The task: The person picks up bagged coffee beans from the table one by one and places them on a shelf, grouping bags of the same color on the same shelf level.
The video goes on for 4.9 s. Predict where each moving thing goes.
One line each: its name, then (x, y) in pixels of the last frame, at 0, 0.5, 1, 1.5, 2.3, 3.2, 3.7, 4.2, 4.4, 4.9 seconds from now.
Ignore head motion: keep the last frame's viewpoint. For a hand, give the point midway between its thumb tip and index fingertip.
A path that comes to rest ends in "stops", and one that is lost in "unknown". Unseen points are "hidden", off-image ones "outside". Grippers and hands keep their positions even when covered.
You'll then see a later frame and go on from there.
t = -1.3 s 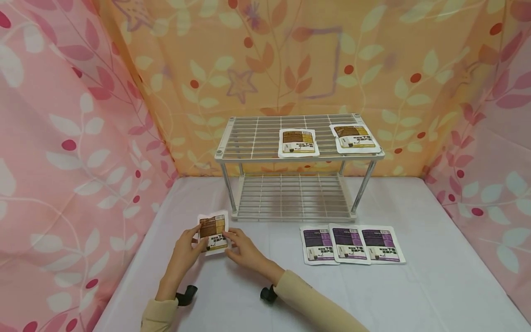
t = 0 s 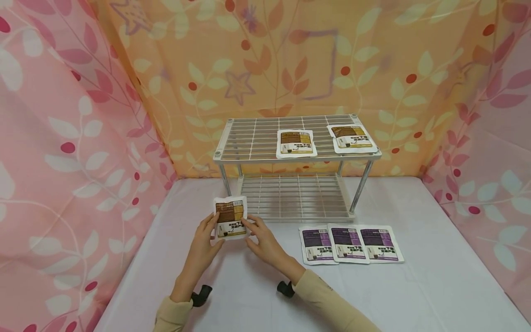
brown and yellow coffee bag: (231, 217) (235, 212) (238, 204) (241, 195) (245, 167) (241, 153) (240, 144) stops
left hand: (219, 228) (224, 223) (228, 217) (230, 209) (233, 190) (227, 166) (227, 159) (231, 157) (231, 157) (238, 165)
right hand: (241, 230) (246, 224) (250, 217) (252, 208) (254, 188) (248, 166) (247, 159) (247, 158) (247, 158) (255, 165)

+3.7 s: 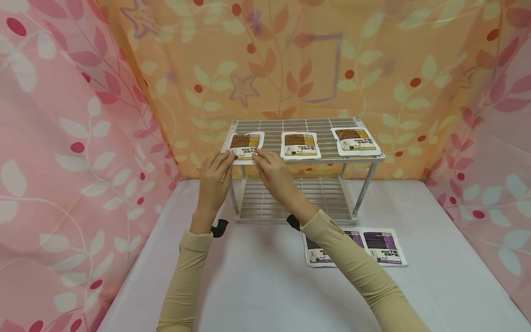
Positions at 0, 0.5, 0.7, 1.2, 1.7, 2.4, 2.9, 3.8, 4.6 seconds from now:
left hand: (231, 160) (235, 158) (236, 158) (242, 166) (257, 179) (273, 197) (286, 212) (297, 231) (306, 240)
right hand: (252, 160) (252, 159) (252, 159) (260, 166) (271, 178) (284, 196) (291, 208) (314, 223) (324, 233)

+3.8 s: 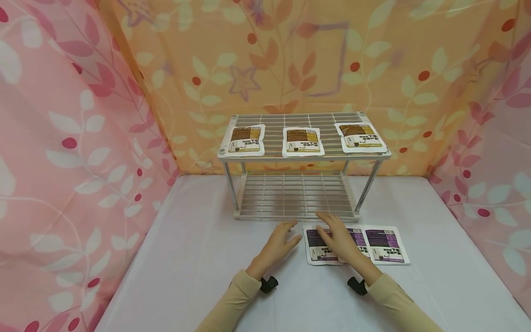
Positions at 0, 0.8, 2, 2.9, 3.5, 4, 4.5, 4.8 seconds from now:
purple and white coffee bag: (321, 245) (321, 245) (315, 242) (302, 238) (298, 233) (294, 228) (288, 225) (285, 224)
left hand: (299, 230) (307, 239) (307, 240) (298, 243) (293, 242) (288, 237) (282, 234) (279, 232)
right hand: (316, 221) (326, 232) (317, 241) (307, 244) (306, 239) (300, 238) (296, 235) (293, 233)

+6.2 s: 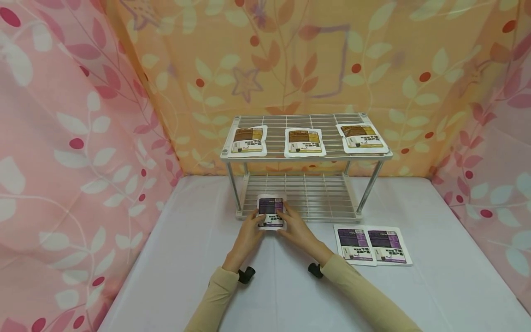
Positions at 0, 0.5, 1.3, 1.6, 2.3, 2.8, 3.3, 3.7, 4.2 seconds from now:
purple and white coffee bag: (271, 212) (267, 208) (263, 205) (261, 203) stops
left hand: (264, 224) (260, 218) (255, 214) (254, 212) (252, 210) (256, 212) (267, 215) (276, 220) (285, 226)
right hand: (277, 222) (273, 219) (268, 214) (267, 213) (265, 212) (271, 214) (281, 218) (287, 221) (296, 224)

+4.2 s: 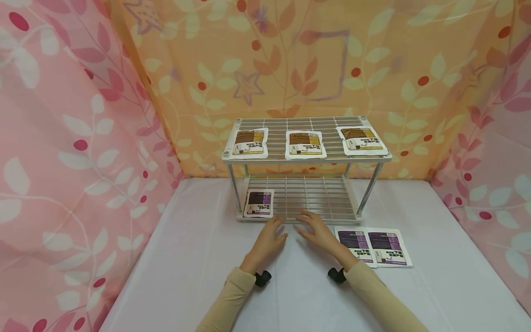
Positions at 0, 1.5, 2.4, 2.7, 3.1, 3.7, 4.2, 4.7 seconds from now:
purple and white coffee bag: (356, 246) (356, 246) (356, 246) (356, 246) (354, 246) (350, 246) (346, 245) (341, 243)
left hand: (285, 227) (315, 241) (331, 247) (336, 248) (339, 250) (341, 252) (337, 251) (331, 251)
right hand: (296, 226) (332, 232) (353, 238) (358, 240) (360, 241) (356, 243) (353, 246) (345, 248)

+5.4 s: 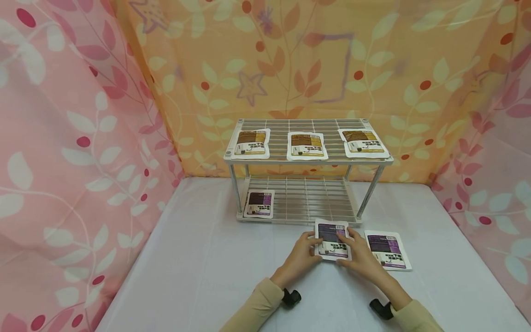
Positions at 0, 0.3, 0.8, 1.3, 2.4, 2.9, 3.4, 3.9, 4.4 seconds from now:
purple and white coffee bag: (332, 240) (328, 237) (320, 232) (313, 226) (302, 211) (301, 207) stops
left hand: (322, 250) (317, 247) (310, 242) (303, 236) (293, 223) (292, 219) (293, 216) (293, 217) (296, 219)
right hand: (338, 249) (334, 247) (326, 243) (319, 235) (308, 220) (306, 216) (304, 214) (305, 214) (313, 217)

